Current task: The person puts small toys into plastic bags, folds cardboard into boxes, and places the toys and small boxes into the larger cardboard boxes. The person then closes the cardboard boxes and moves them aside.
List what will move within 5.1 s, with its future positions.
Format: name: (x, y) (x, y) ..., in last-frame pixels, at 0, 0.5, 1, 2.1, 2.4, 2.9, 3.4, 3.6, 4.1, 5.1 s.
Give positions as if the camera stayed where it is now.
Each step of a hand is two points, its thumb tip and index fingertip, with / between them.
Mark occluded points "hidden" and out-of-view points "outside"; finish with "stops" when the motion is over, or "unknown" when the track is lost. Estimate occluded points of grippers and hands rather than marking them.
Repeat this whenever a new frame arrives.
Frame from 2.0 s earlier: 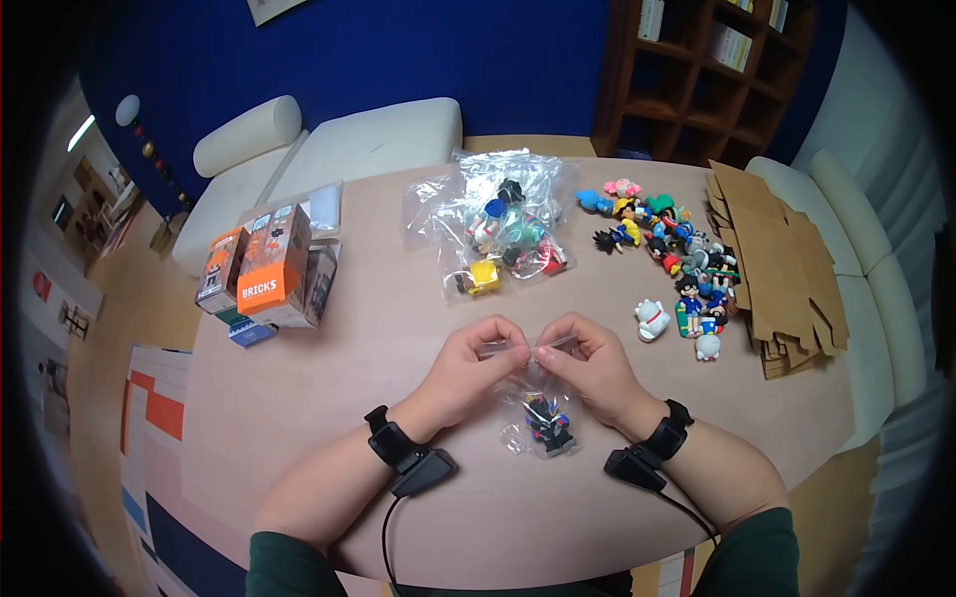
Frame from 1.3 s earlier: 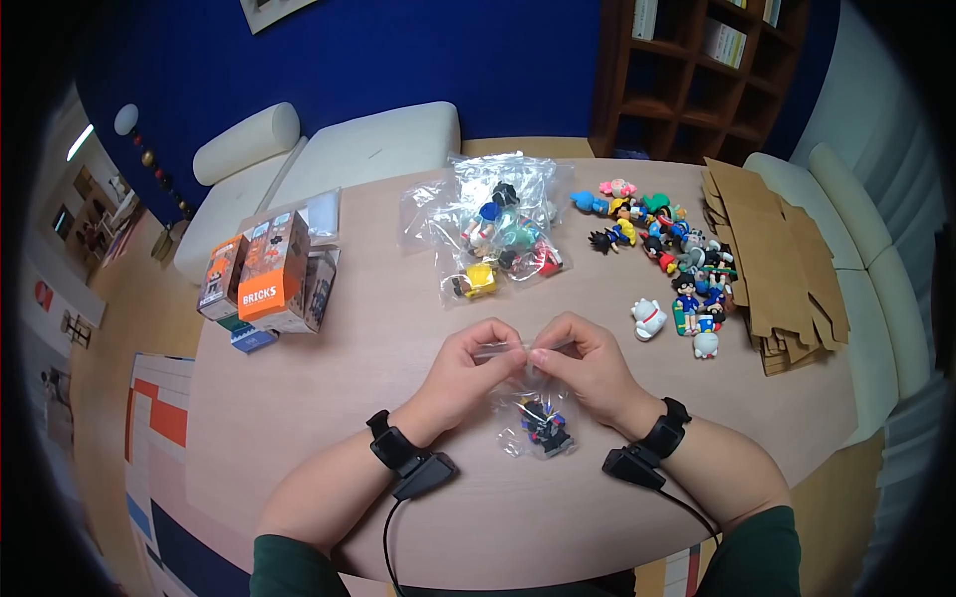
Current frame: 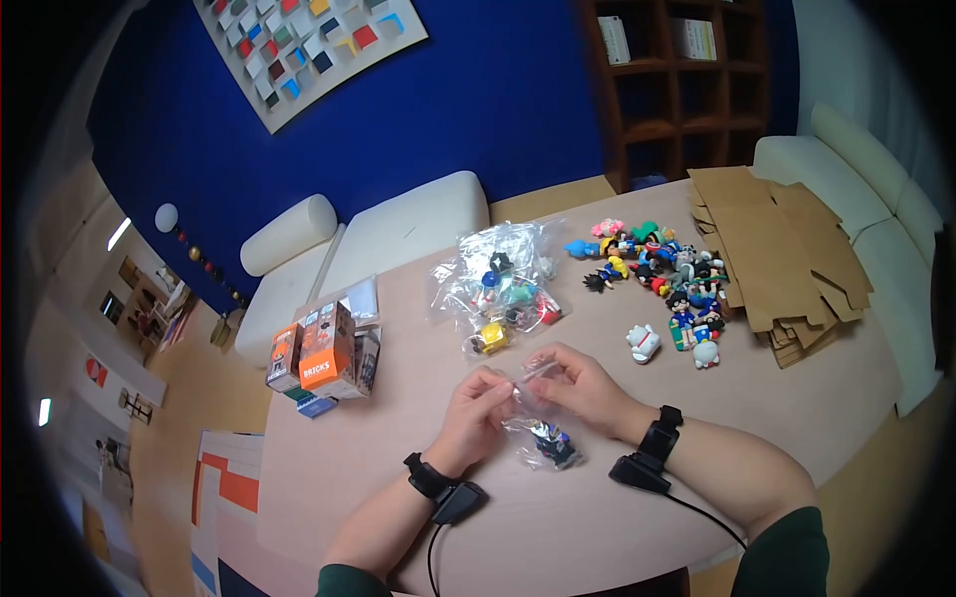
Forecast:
clear bag with black and purple figure: (544, 427) (516, 393) (440, 316) stops
orange and grey BRICKS box: (327, 349) (327, 349) (327, 349) (327, 349) (327, 349) (327, 349) (327, 349) (327, 349) (344, 322) (478, 389)
left hand: (503, 388)/(499, 390) (511, 399)/(499, 371) (446, 329)/(420, 310) (430, 381)/(436, 396) (436, 382)/(434, 407) (437, 381)/(433, 407) (440, 385)/(457, 398) (432, 384)/(430, 372) (353, 355)/(306, 313) (461, 400)/(441, 389)
right hand: (532, 381)/(528, 380) (557, 345)/(544, 350) (538, 366)/(526, 375) (561, 351)/(552, 348) (562, 348)/(552, 346) (560, 344)/(551, 338) (552, 353)/(543, 347) (564, 345)/(551, 343) (563, 346)/(551, 347) (512, 423)/(520, 343)

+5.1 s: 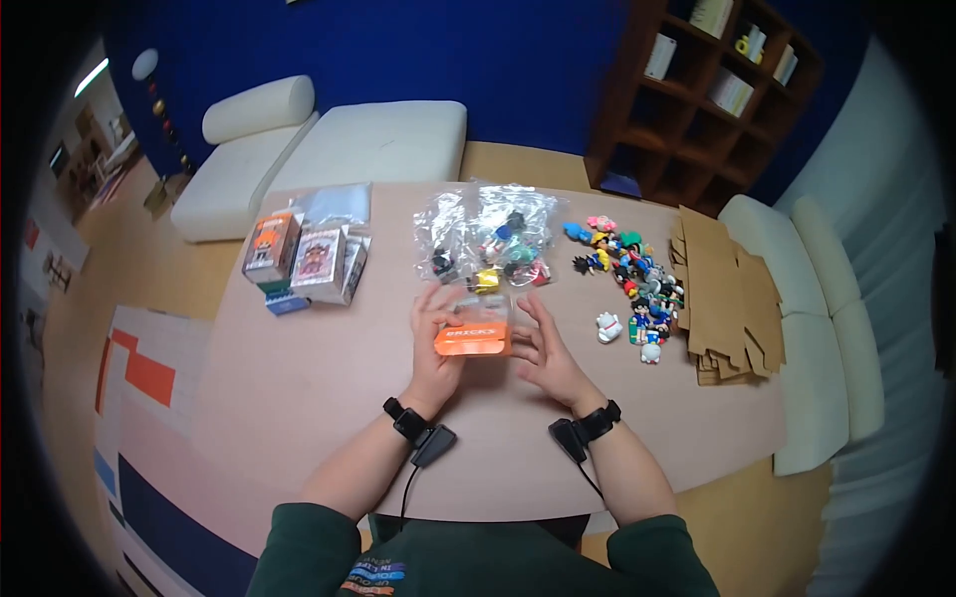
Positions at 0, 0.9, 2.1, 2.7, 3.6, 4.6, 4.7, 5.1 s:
orange and grey BRICKS box: (475, 327) (509, 367) (520, 386) (522, 397) (513, 342) (502, 330) (501, 325) (502, 320)
left hand: (475, 336)/(458, 321) (504, 365)/(491, 304) (508, 378)/(508, 332) (495, 347)/(506, 346) (474, 322)/(486, 319) (497, 344)/(479, 295) (494, 344)/(474, 291) (491, 350)/(473, 296)
right hand: (511, 365)/(526, 298) (528, 340)/(540, 309) (536, 335)/(531, 331) (527, 341)/(523, 343) (532, 348)/(541, 295) (514, 361)/(523, 328) (519, 350)/(530, 313) (527, 348)/(529, 318)

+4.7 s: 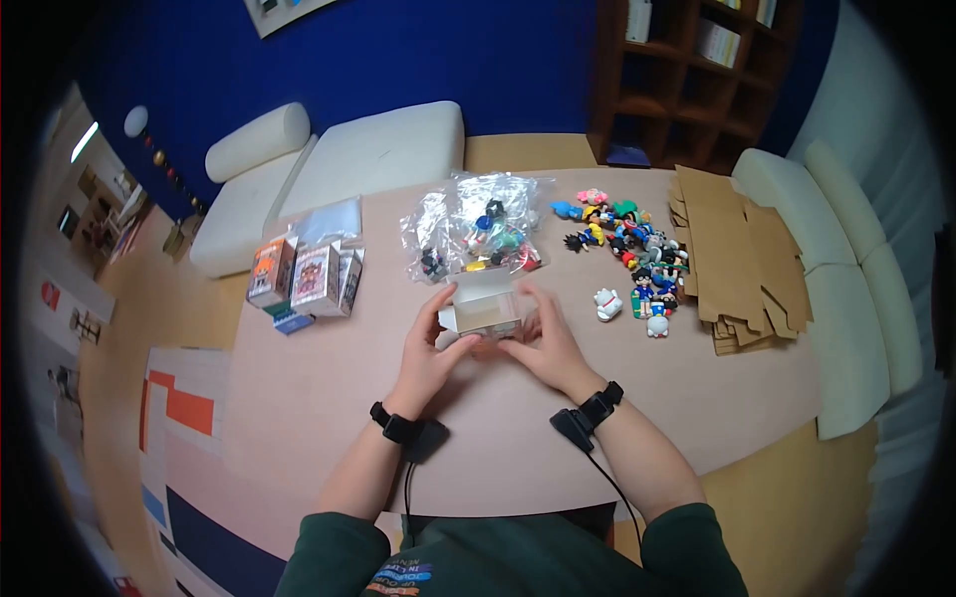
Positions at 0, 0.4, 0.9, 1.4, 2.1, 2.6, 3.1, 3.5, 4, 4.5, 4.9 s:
orange and grey BRICKS box: (485, 316) (482, 311) (411, 295) (427, 284) (419, 282) (427, 300) stops
clear bag with blue-shirted figure: (488, 216) (488, 216) (488, 216) (487, 219) (554, 300) (541, 329) (502, 325) (510, 335) (516, 344) (534, 348) (534, 344)
left hand: (476, 336)/(450, 286) (475, 343)/(451, 291) (411, 310)/(378, 280) (431, 318)/(398, 277) (426, 316)/(374, 271) (435, 350)/(392, 320) (487, 326)/(491, 310) (500, 332)/(495, 308) (498, 337)/(502, 331) (523, 364)/(525, 337) (505, 340)/(510, 350)
right hand: (504, 340)/(513, 300) (510, 336)/(504, 305) (518, 326)/(514, 297) (480, 225)/(469, 206) (532, 312)/(536, 290) (533, 345)/(540, 326) (541, 319)/(551, 297) (539, 327)/(544, 320) (524, 341)/(522, 329) (546, 328)/(541, 321) (519, 351)/(523, 331)

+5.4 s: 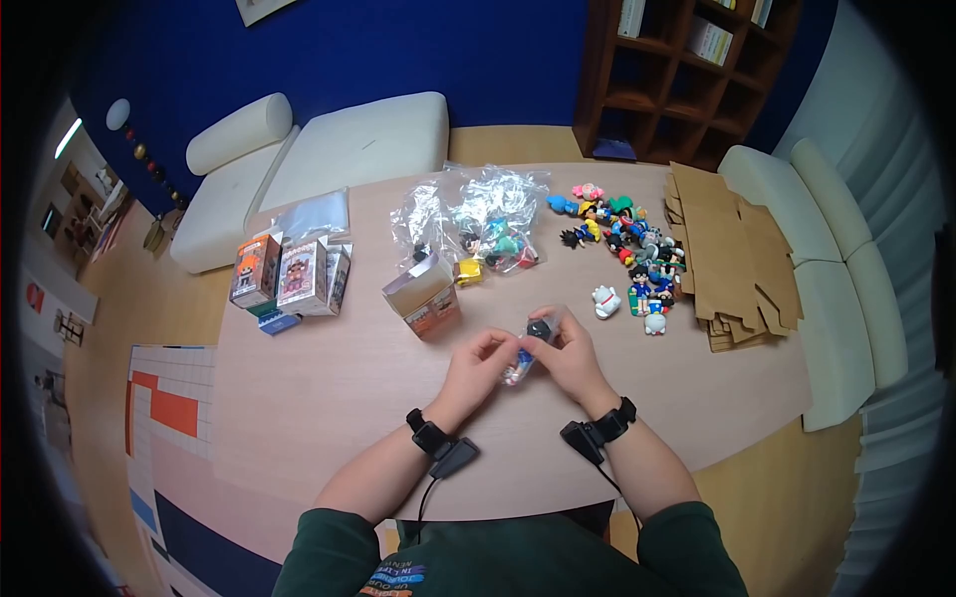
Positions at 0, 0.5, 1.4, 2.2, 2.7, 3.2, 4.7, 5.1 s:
orange and grey BRICKS box: (424, 300) (424, 300) (424, 300) (424, 300) (422, 295) (497, 315) (419, 277) (413, 285)
clear bag with blue-shirted figure: (527, 349) (538, 351) (530, 348) (475, 350) (533, 329) (516, 321) hidden hidden
left hand: (513, 350)/(512, 339) (522, 362)/(529, 340) (527, 361)/(520, 325) (466, 370)/(457, 312) (420, 306)/(367, 258) (498, 344)/(481, 291) (424, 302)/(396, 259) (428, 307)/(366, 253)
right hand: (524, 336)/(532, 322) (555, 309)/(531, 304) (531, 359)/(528, 327) (532, 362)/(531, 311) (543, 329)/(541, 300) (529, 337)/(528, 312) (498, 274)/(498, 234) (493, 281)/(499, 254)

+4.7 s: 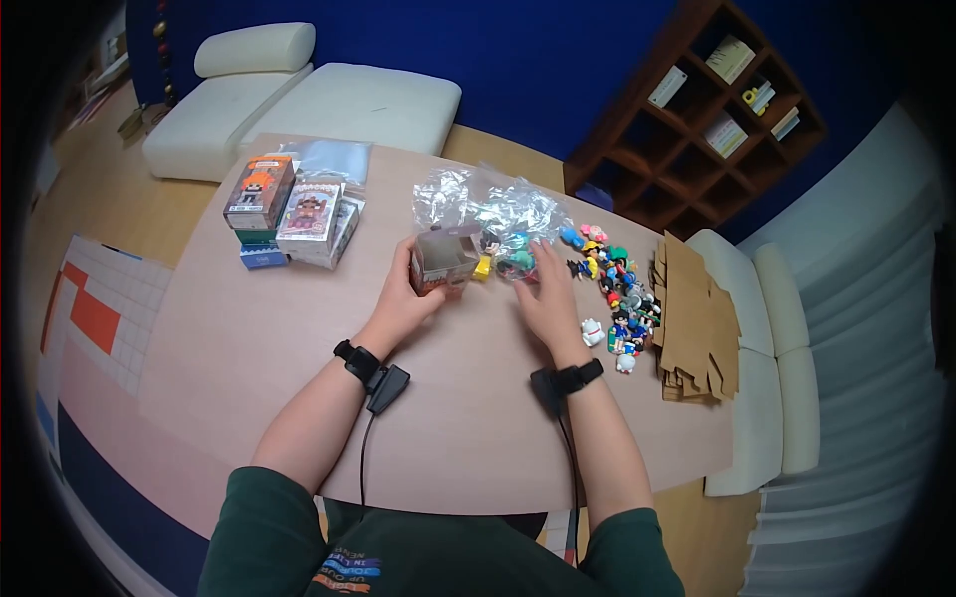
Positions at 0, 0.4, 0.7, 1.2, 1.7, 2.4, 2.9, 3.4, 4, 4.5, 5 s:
clear bag with teal toy: (517, 254) (519, 271) (557, 286) (502, 329) (505, 342) (521, 357) (505, 341) (511, 337) (508, 357) (498, 346) (496, 334)
left hand: (447, 286)/(431, 235) (457, 293)/(404, 218) (426, 275)/(356, 224) (520, 337)/(516, 316) (517, 337)/(515, 319) (530, 366)/(535, 335) (507, 334)/(507, 333) (500, 326)/(508, 319) (509, 349)/(518, 337) (506, 346)/(502, 331) (502, 341)/(509, 327)
right hand: (519, 282)/(533, 246) (507, 286)/(522, 264) (549, 304)/(559, 302) (518, 347)/(521, 340) (523, 338)/(528, 316) (544, 336)/(533, 330) (528, 341)/(534, 322) (547, 331)/(551, 320) (524, 341)/(526, 327) (518, 361)/(521, 333) (523, 353)/(532, 335)

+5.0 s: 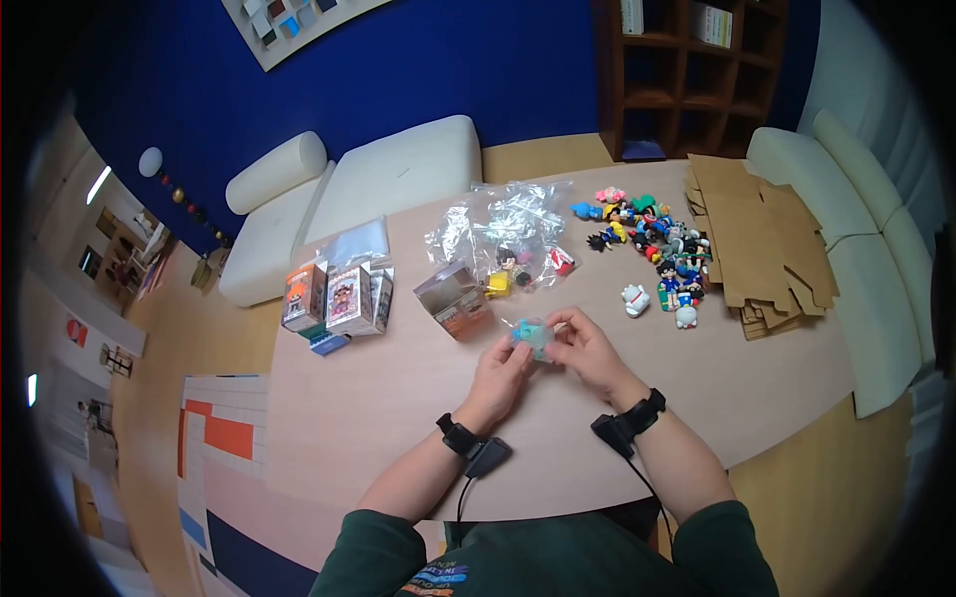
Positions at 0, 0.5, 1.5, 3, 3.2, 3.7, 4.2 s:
orange and grey BRICKS box: (454, 301) (454, 301) (490, 327) (502, 317) (508, 315) (500, 322) (508, 328)
clear bag with teal toy: (532, 337) (547, 342) (458, 303) (495, 323) (507, 319) hidden hidden
left hand: (527, 344)/(535, 327) (506, 353)/(494, 320) (496, 346)/(472, 306) (490, 341)/(484, 320) (489, 341)/(483, 321) (488, 342)/(474, 316) (491, 345)/(488, 317)
right hand: (544, 350)/(550, 329) (550, 342)/(560, 329) (471, 316)/(471, 298) (517, 333)/(506, 318) (518, 309)/(515, 287) (506, 315)/(509, 309) (513, 336)/(510, 325)

